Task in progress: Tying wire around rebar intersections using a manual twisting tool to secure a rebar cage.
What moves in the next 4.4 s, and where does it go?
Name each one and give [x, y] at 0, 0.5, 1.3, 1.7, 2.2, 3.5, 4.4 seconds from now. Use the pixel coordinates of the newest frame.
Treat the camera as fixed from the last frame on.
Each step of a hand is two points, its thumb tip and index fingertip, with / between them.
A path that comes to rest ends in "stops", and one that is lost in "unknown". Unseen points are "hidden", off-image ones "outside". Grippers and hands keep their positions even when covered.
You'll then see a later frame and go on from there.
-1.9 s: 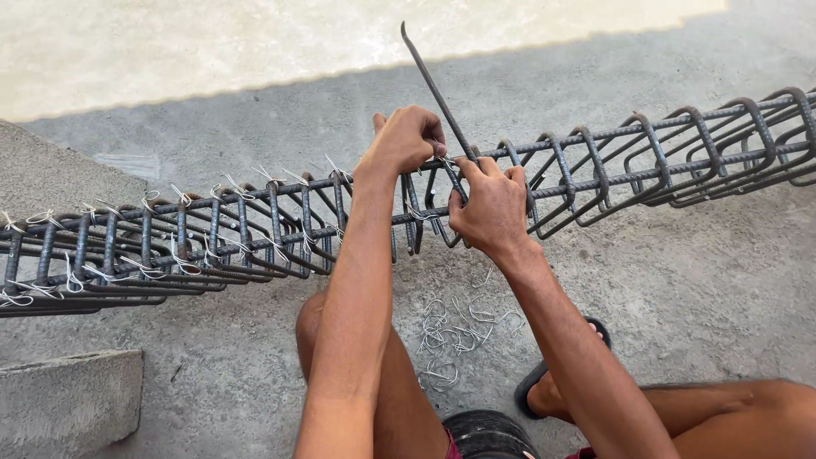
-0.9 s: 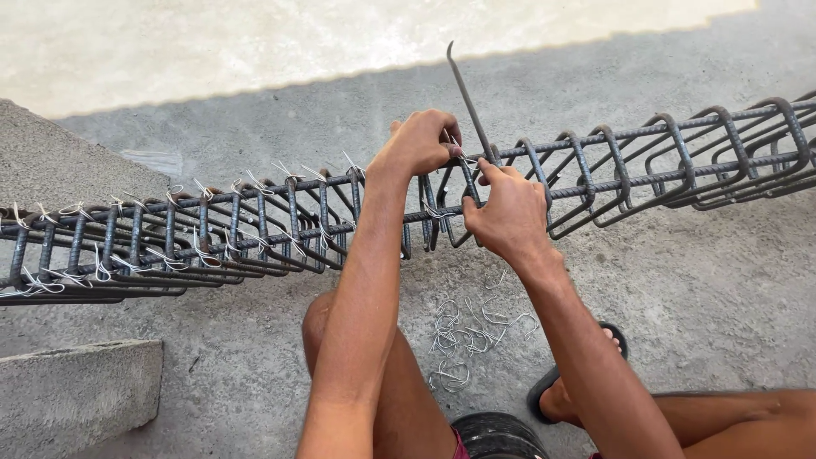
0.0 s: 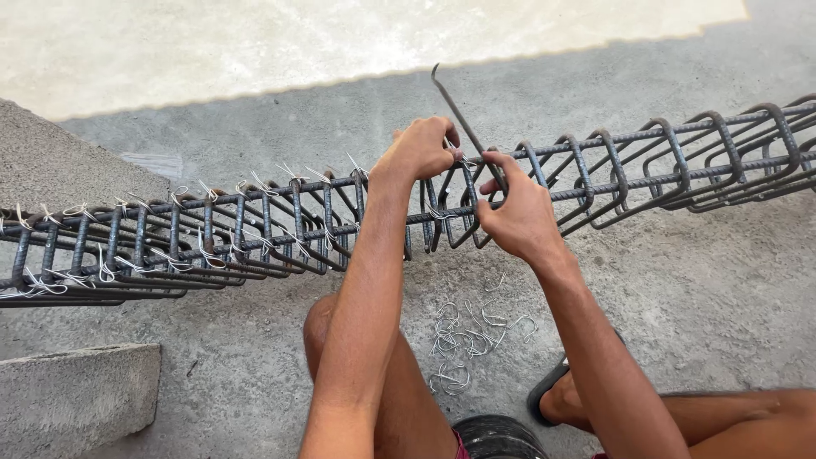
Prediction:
metal T-handled twisting hook: [469, 133] [501, 194] [478, 192] [471, 191] [472, 189] [503, 250] [452, 190]
piece of silver tie wire: [458, 153] [451, 172] stops
left hand: [459, 154]/[456, 148] [481, 223]/[451, 123] [461, 228]/[450, 153] [466, 229]/[454, 160] [464, 227]/[450, 165] [419, 207]/[399, 143] [422, 242]/[408, 152]
right hand: [483, 205]/[482, 156] [512, 281]/[515, 219] [478, 274]/[487, 212] [479, 272]/[482, 209] [475, 272]/[483, 208] [506, 351]/[515, 278] [448, 291]/[460, 225]

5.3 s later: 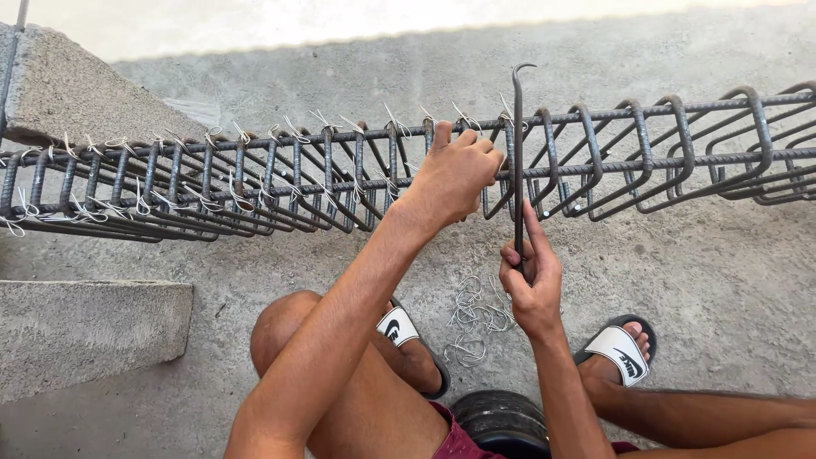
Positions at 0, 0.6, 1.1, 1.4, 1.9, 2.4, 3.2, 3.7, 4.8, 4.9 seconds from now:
metal T-handled twisting hook: [519, 166] [470, 176] [483, 164] [481, 162] [487, 159] [510, 145] [556, 311] stops
left hand: [486, 180]/[482, 169] [450, 155]/[444, 156] [458, 204]/[449, 135] [462, 203]/[446, 130] [455, 193]/[446, 117] [456, 188]/[446, 105] [426, 138]/[414, 136] [408, 155]/[392, 152] [447, 178]/[432, 184] [469, 174]/[453, 180]
right hand: [510, 273]/[527, 204] [474, 273]/[480, 208] [489, 258]/[495, 193] [496, 250]/[495, 189] [486, 251]/[494, 187] [507, 247]/[519, 179] [530, 327]/[564, 315] [527, 296]/[532, 294] [535, 272]/[542, 276] [545, 283]/[551, 283]

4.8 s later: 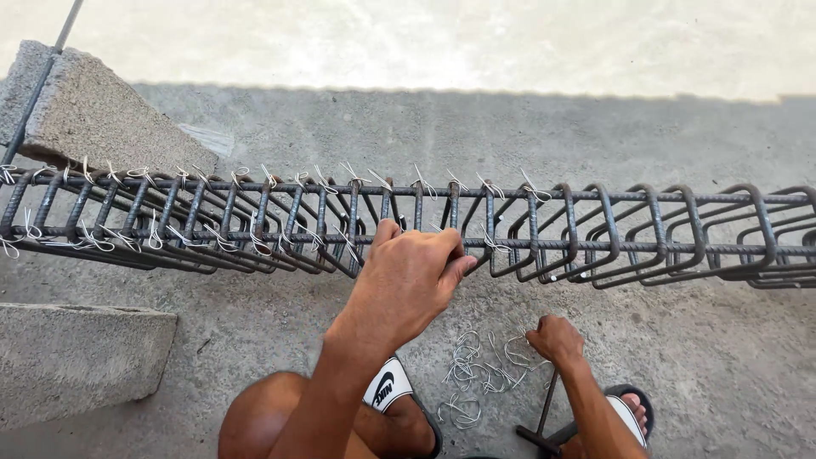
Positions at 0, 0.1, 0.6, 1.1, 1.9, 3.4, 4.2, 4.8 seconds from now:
piece of silver tie wire: [518, 346] [521, 349] [571, 309] [573, 300] [587, 279] [565, 426] [628, 303] [591, 312]
left hand: [471, 263]/[454, 264] [492, 259]/[475, 261] [550, 349]/[549, 315] [582, 322]/[572, 318] [597, 314]/[576, 304] [557, 400]/[566, 426] [630, 286]/[619, 291] [593, 300]/[570, 310]
right hand: [534, 334]/[540, 338] [543, 347]/[548, 347] [569, 354]/[587, 357] [585, 311]/[597, 314] [598, 277]/[602, 284] [593, 433]/[601, 447] [616, 335]/[625, 311] [603, 353]/[603, 346]

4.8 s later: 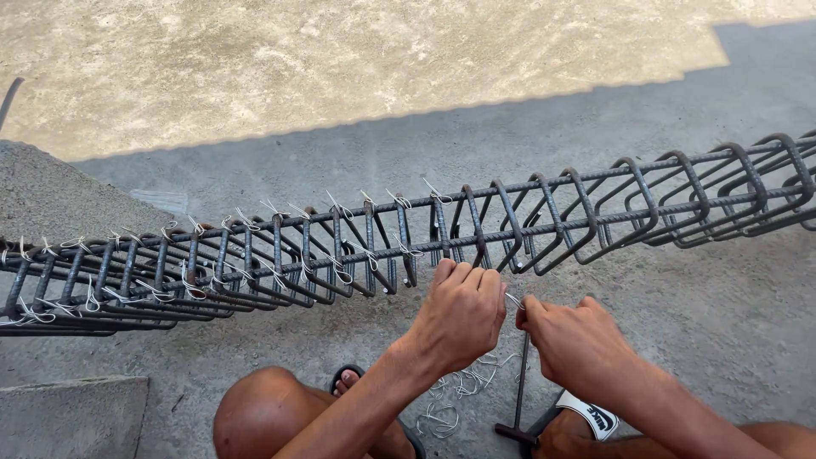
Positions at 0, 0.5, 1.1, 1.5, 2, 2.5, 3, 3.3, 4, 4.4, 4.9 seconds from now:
piece of silver tie wire: [514, 300] [502, 324] [508, 273] [507, 236] [508, 255] [520, 288] [530, 295] [521, 294] [509, 260] [502, 255] [501, 255]
left hand: [504, 288]/[489, 302] [492, 314]/[473, 325] [517, 248]/[490, 260] [500, 214]/[506, 220] [507, 229]/[515, 257] [505, 275]/[494, 288] [530, 293]/[514, 306] [521, 294]/[505, 304] [516, 247]/[500, 265] [485, 251]/[500, 258] [503, 228]/[502, 258]
right hand: [538, 335]/[537, 328] [529, 351]/[505, 305] [499, 294]/[498, 297] [503, 247]/[488, 261] [514, 274]/[517, 288] [532, 308]/[549, 332] [538, 312]/[535, 325] [526, 298]/[547, 326] [512, 259]/[513, 289] [509, 256]/[521, 287] [504, 253]/[522, 282]

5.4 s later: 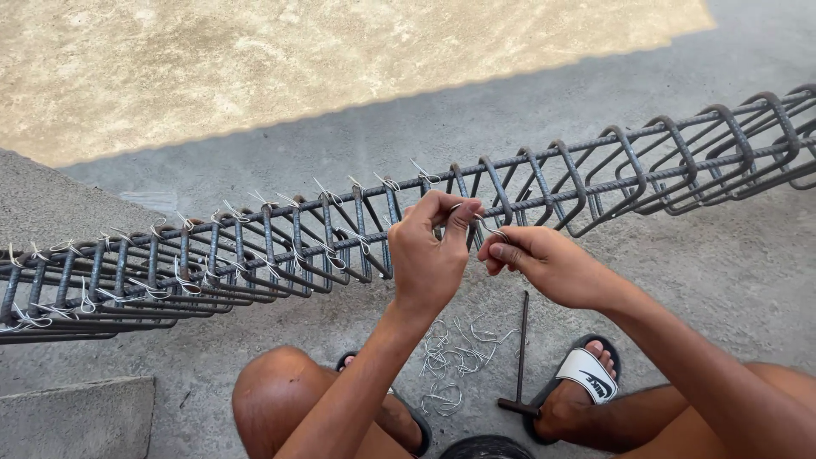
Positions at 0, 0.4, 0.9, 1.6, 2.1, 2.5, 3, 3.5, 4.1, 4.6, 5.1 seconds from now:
piece of silver tie wire: [482, 223] [479, 249] [484, 237] [509, 242] [494, 252] [503, 250] [497, 235] [498, 238] [488, 233] [491, 221] [487, 250]
left hand: [472, 200]/[471, 214] [481, 221]/[477, 230] [473, 203]/[489, 211] [495, 225]/[488, 251] [491, 215]/[475, 263] [501, 221]/[486, 267] [481, 200]/[482, 250] [485, 203]/[472, 247] [461, 198]/[453, 231] [451, 197]/[446, 233] [411, 176]/[399, 205]
right hand: [495, 246]/[493, 266] [487, 290]/[503, 308] [505, 277]/[512, 287] [520, 246]/[534, 264] [514, 257]/[516, 262] [509, 266]/[510, 276] [505, 228]/[515, 253] [510, 262]/[535, 283] [516, 263]/[520, 250] [536, 218]/[545, 231] [511, 271]/[522, 290]

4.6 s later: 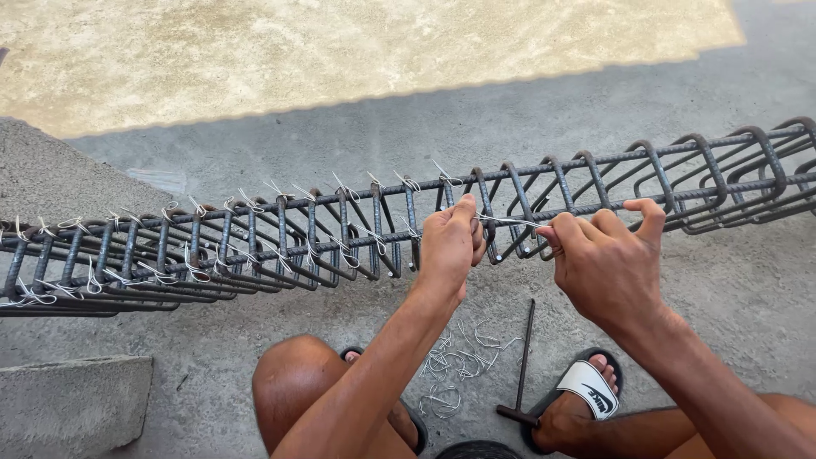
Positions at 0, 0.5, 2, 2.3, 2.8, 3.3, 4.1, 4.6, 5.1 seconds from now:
piece of silver tie wire: [507, 222] [498, 250] [477, 252] [477, 249] [476, 246] [471, 245] [474, 223] hidden hidden
left hand: [467, 195]/[461, 231] [426, 171]/[412, 200] [430, 238]/[430, 223] [435, 244]/[438, 226] [457, 217]/[434, 237] [452, 248]/[444, 247] [460, 237]/[453, 254] [464, 218]/[440, 235] [458, 222]/[446, 250]
right hand: [554, 221]/[562, 235] [522, 272]/[532, 292] [488, 261]/[500, 290] [485, 262]/[498, 290] [487, 263]/[498, 287] [472, 241]/[484, 257] [475, 209]/[502, 240] [494, 249]/[512, 272] [558, 353]/[569, 355]

